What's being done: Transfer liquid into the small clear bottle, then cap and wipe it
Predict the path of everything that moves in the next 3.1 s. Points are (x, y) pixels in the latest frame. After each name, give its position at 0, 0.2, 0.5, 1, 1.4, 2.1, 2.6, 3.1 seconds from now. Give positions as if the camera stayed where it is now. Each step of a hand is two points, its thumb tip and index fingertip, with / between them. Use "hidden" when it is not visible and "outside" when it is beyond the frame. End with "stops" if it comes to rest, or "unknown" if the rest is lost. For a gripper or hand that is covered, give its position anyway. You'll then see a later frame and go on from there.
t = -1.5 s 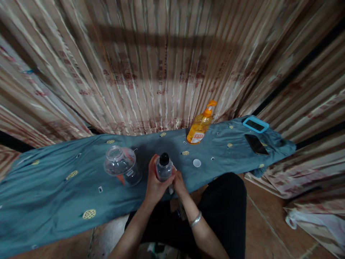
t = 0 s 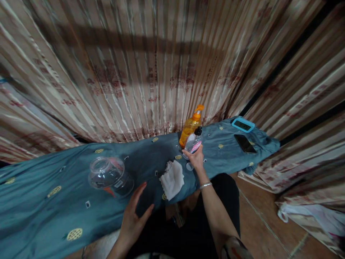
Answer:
large clear bottle with orange label: (111, 177) (111, 177) (111, 177) (111, 176) (134, 177) (137, 181) (138, 182) (135, 179)
white bottle cap: (189, 166) (189, 166) (189, 166) (189, 168) (148, 162) (142, 174) (144, 173) (150, 165)
left hand: (151, 202)/(146, 185) (144, 212)/(140, 195) (111, 214)/(99, 203) (130, 183)/(108, 173) (141, 186)/(126, 172) (141, 190)/(127, 175) (140, 192)/(127, 176) (137, 189)/(124, 173)
right hand: (189, 146)/(195, 143) (190, 149)/(199, 143) (183, 178)/(188, 170) (185, 166)/(189, 162) (148, 171)/(143, 155) (146, 181)/(139, 174) (147, 184)/(141, 173) (158, 167)/(159, 163)

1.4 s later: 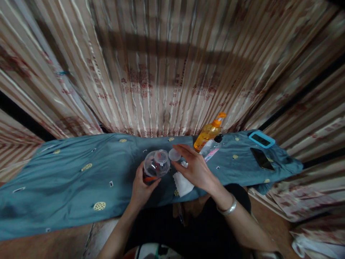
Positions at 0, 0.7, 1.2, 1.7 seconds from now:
white bottle cap: (175, 154) (170, 162) (170, 163) (168, 159)
right hand: (173, 162)/(170, 147) (172, 170)/(166, 163) (171, 173)/(166, 163) (179, 162)/(178, 158)

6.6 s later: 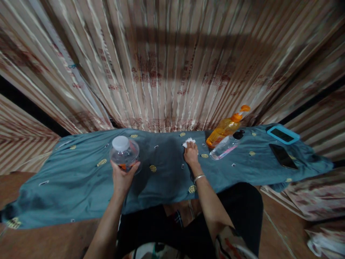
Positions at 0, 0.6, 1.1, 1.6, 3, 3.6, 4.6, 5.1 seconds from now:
white bottle cap: (121, 143) (114, 140) (115, 140) (115, 139) (113, 137) (112, 137) (118, 138) (118, 139)
white tissue: (189, 143) (194, 153) (162, 148) (190, 138) (157, 172) (207, 168) (195, 145) (151, 149)
left hand: (139, 161)/(120, 153) (138, 165)/(125, 161) stops
right hand: (179, 146)/(182, 141) (190, 159)/(191, 152) (160, 154)/(160, 148) (184, 143)/(187, 140) (158, 181)/(156, 171) (208, 177)/(205, 169) (188, 151)/(189, 145) (148, 154)/(148, 147)

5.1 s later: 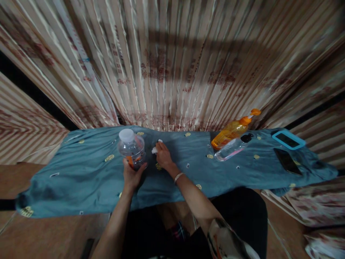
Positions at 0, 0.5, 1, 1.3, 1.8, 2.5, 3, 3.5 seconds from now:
white bottle cap: (127, 135) (125, 134) (123, 135) (122, 135) (120, 136) (122, 134) (125, 132) (118, 133)
white tissue: (156, 147) (167, 167) (197, 139) (194, 139) (203, 129) (204, 141) (188, 150) (154, 171)
right hand: (154, 152)/(154, 145) (169, 173)/(165, 165) (197, 141)/(200, 138) (195, 141)/(198, 136) (197, 134)/(200, 130) (199, 150)/(202, 145) (180, 161)/(182, 155) (159, 182)/(154, 175)

